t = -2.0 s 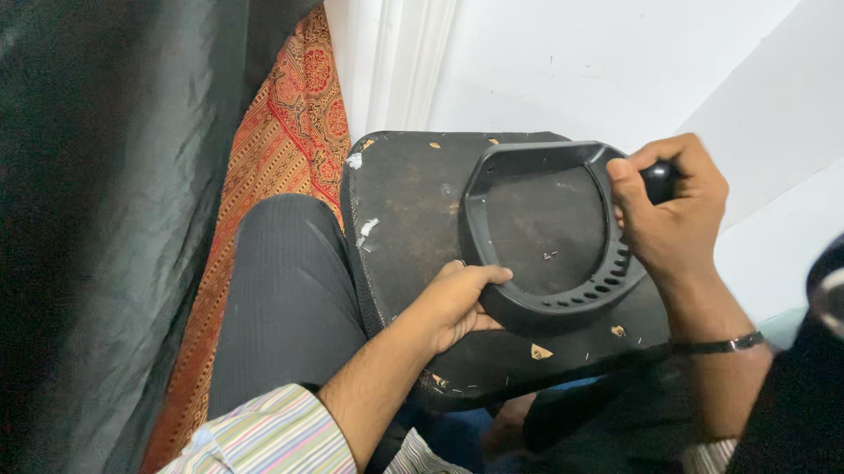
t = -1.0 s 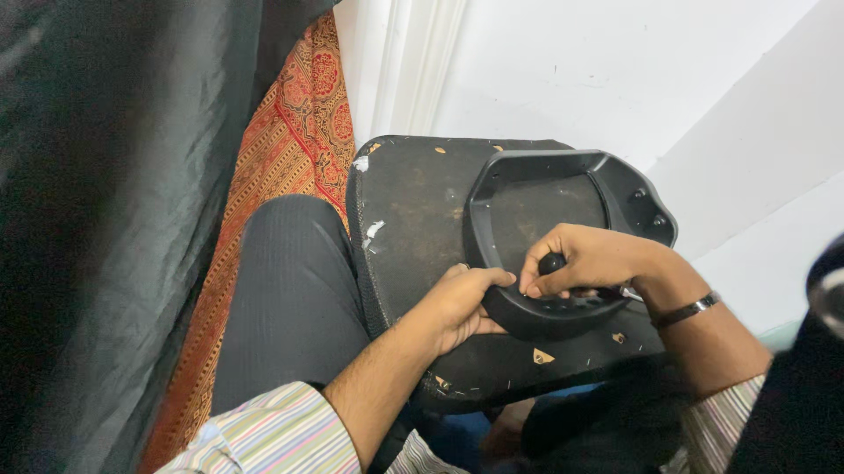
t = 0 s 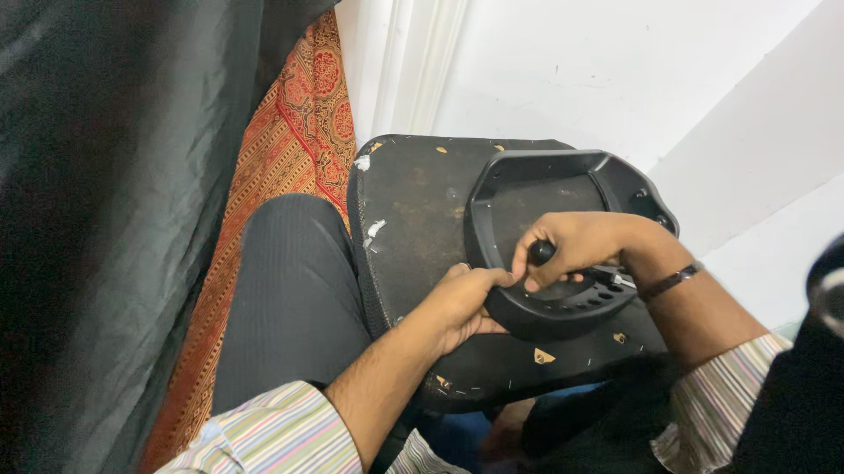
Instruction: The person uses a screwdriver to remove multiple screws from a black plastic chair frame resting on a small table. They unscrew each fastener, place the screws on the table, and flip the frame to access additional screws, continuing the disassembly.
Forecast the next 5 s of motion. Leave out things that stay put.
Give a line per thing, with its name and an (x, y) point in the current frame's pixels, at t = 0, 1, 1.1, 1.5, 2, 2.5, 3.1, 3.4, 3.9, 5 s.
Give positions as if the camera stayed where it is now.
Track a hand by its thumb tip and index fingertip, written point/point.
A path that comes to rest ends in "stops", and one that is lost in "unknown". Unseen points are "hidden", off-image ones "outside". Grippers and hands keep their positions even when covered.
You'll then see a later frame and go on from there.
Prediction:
black-handled screwdriver: (593, 273) (599, 208) (599, 207) (594, 210) (577, 205) (579, 207) (586, 208) (590, 209) (581, 210) (577, 207)
right hand: (536, 290)/(524, 284) (615, 172)/(653, 116) (614, 173)/(651, 116) (591, 181)/(647, 120) (570, 161)/(614, 113) (603, 163)/(612, 125) (599, 147)/(611, 103) (597, 163)/(618, 122) (614, 159)/(615, 117) (598, 152)/(616, 120)

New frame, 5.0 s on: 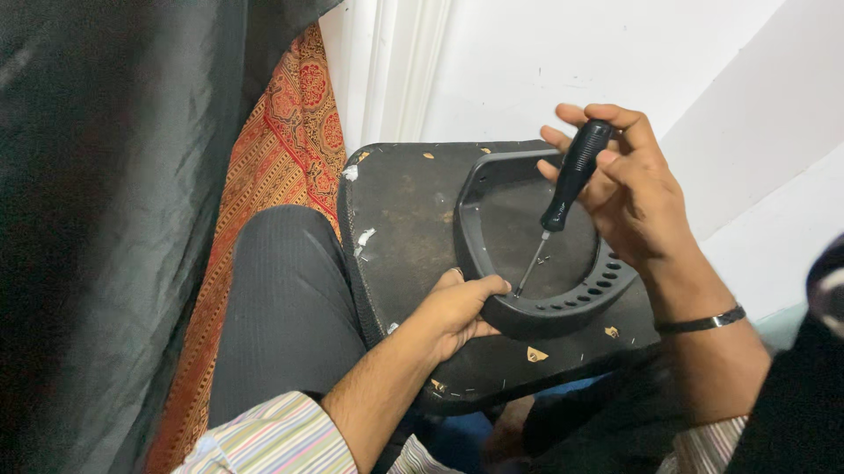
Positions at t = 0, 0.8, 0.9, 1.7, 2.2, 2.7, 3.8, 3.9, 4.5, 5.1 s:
black plastic chair frame: (557, 315) (556, 321) (555, 318) (552, 318) (545, 310) (524, 306) (546, 311) stops
black-handled screwdriver: (559, 207) (563, 211) (564, 208) (686, 185) (619, 298) (563, 271) (577, 241) (575, 242) (577, 240) (600, 280)
small dark screw: (546, 258) (546, 258) (546, 258) (546, 258) (546, 258) hidden (549, 256) (547, 255) (547, 256) (527, 276)
left hand: (505, 283)/(501, 279) (504, 286)/(493, 285) (504, 286)/(498, 282) (499, 281)/(496, 287) (489, 266)/(490, 275) (492, 253)/(495, 267) (513, 270)/(489, 271) stops
right hand: (576, 152)/(594, 119) (567, 187)/(602, 128) (563, 178)/(593, 109) (698, 149)/(747, 98) (601, 334)/(574, 289) (518, 306)/(552, 287) (555, 257)/(555, 250) (558, 257)/(555, 249) (549, 255)/(550, 256) (534, 280)/(537, 284)

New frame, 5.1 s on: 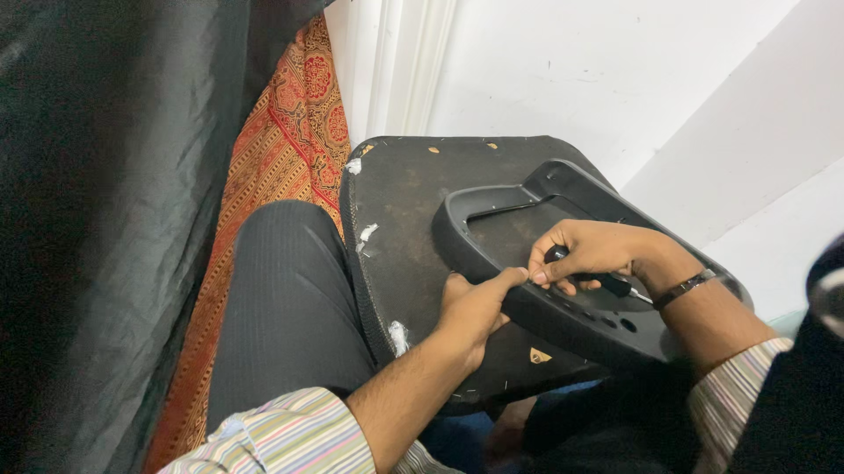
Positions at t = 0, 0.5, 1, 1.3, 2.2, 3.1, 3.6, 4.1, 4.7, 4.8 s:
black-handled screwdriver: (607, 282) (591, 281) (598, 250) (604, 222) (619, 221) (613, 213) (611, 216) (609, 211) (602, 210) (602, 208)
left hand: (520, 271)/(491, 281) (523, 270)/(496, 271) (527, 277)/(492, 277) (525, 274)/(487, 266) (526, 279)/(483, 275) (524, 277)/(484, 270) (519, 275)/(484, 264) (520, 276)/(484, 267) stops
right hand: (539, 282)/(542, 286) (530, 282)/(537, 282) (544, 234)/(536, 222) (592, 196)/(605, 153) (625, 210)/(709, 141) (609, 203)/(692, 120) (635, 174)/(678, 140) (631, 165)/(664, 139) (662, 172)/(671, 125) (657, 170)/(667, 125)

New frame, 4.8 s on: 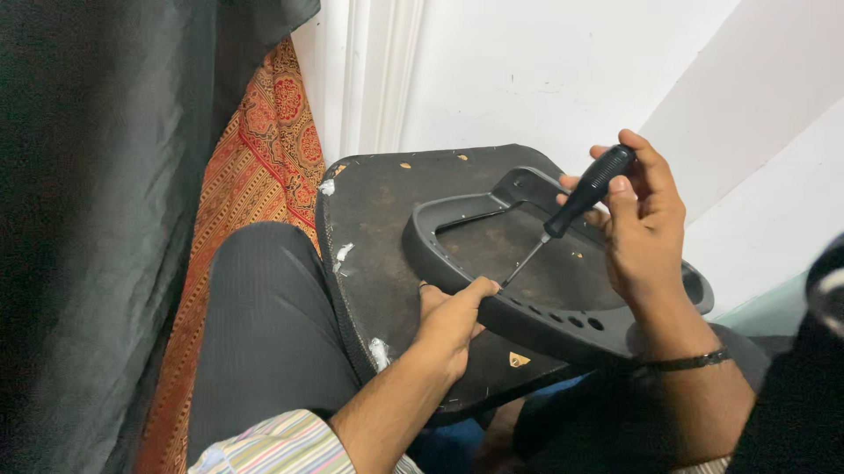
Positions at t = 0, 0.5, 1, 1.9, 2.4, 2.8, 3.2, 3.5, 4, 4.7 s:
black-handled screwdriver: (568, 215) (566, 218) (571, 218) (570, 220) (570, 219) (565, 219) (566, 220) (570, 223) (559, 224) (630, 270)
right hand: (616, 176)/(623, 134) (590, 185)/(628, 145) (577, 179)/(638, 141) (580, 195)/(610, 141) (572, 193)/(604, 140) (570, 192)/(596, 134) (589, 195)/(594, 142) (596, 201)/(607, 147) (582, 207)/(600, 149) (588, 290)/(615, 295)

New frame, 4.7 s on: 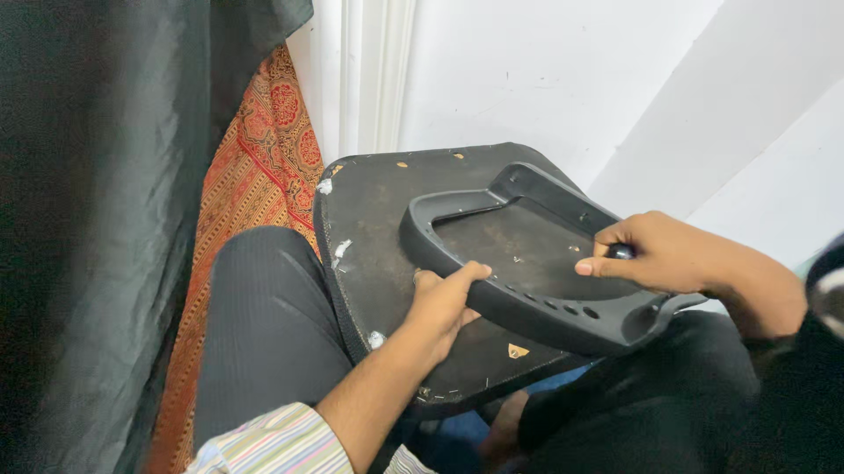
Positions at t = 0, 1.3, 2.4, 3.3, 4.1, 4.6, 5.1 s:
black plastic chair frame: (522, 304) (438, 242) stops
black-handled screwdriver: (620, 252) (556, 271) (540, 248) (547, 256) (563, 269) (565, 276) (583, 215)
small dark screw: (517, 259) (517, 259) (513, 258) (499, 272) stops
right hand: (581, 274)/(608, 278) (528, 285)/(544, 300) (518, 260)/(519, 261) (509, 277)/(518, 281) (503, 276)/(510, 281) (505, 276)/(510, 281) (568, 193)/(575, 147)

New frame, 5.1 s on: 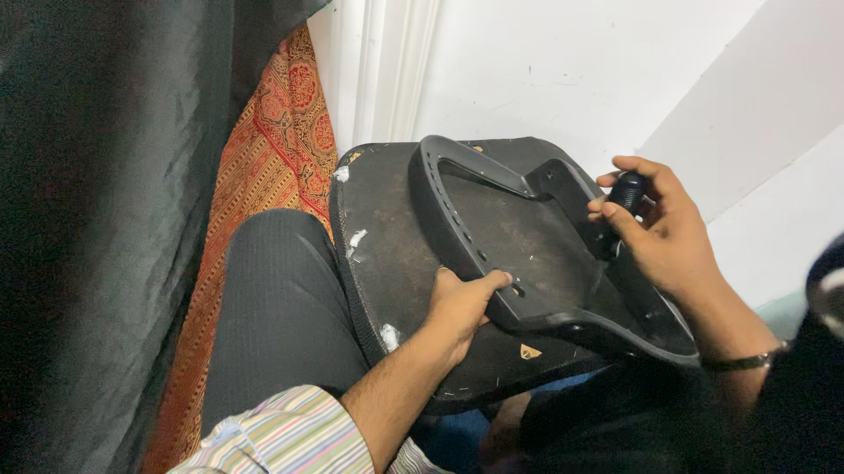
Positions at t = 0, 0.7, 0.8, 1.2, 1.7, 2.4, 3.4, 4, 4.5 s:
black-handled screwdriver: (615, 228) (614, 241) (609, 242) (604, 239) (608, 239) (596, 219) (596, 217) (586, 218) (586, 212)
right hand: (602, 203)/(614, 156) (627, 224)/(702, 174) (624, 224)/(697, 172) (615, 224)/(688, 172) (620, 221)/(694, 169) (626, 201)/(658, 149) (648, 189)/(656, 151) (624, 156)/(642, 134) (618, 156)/(645, 119)

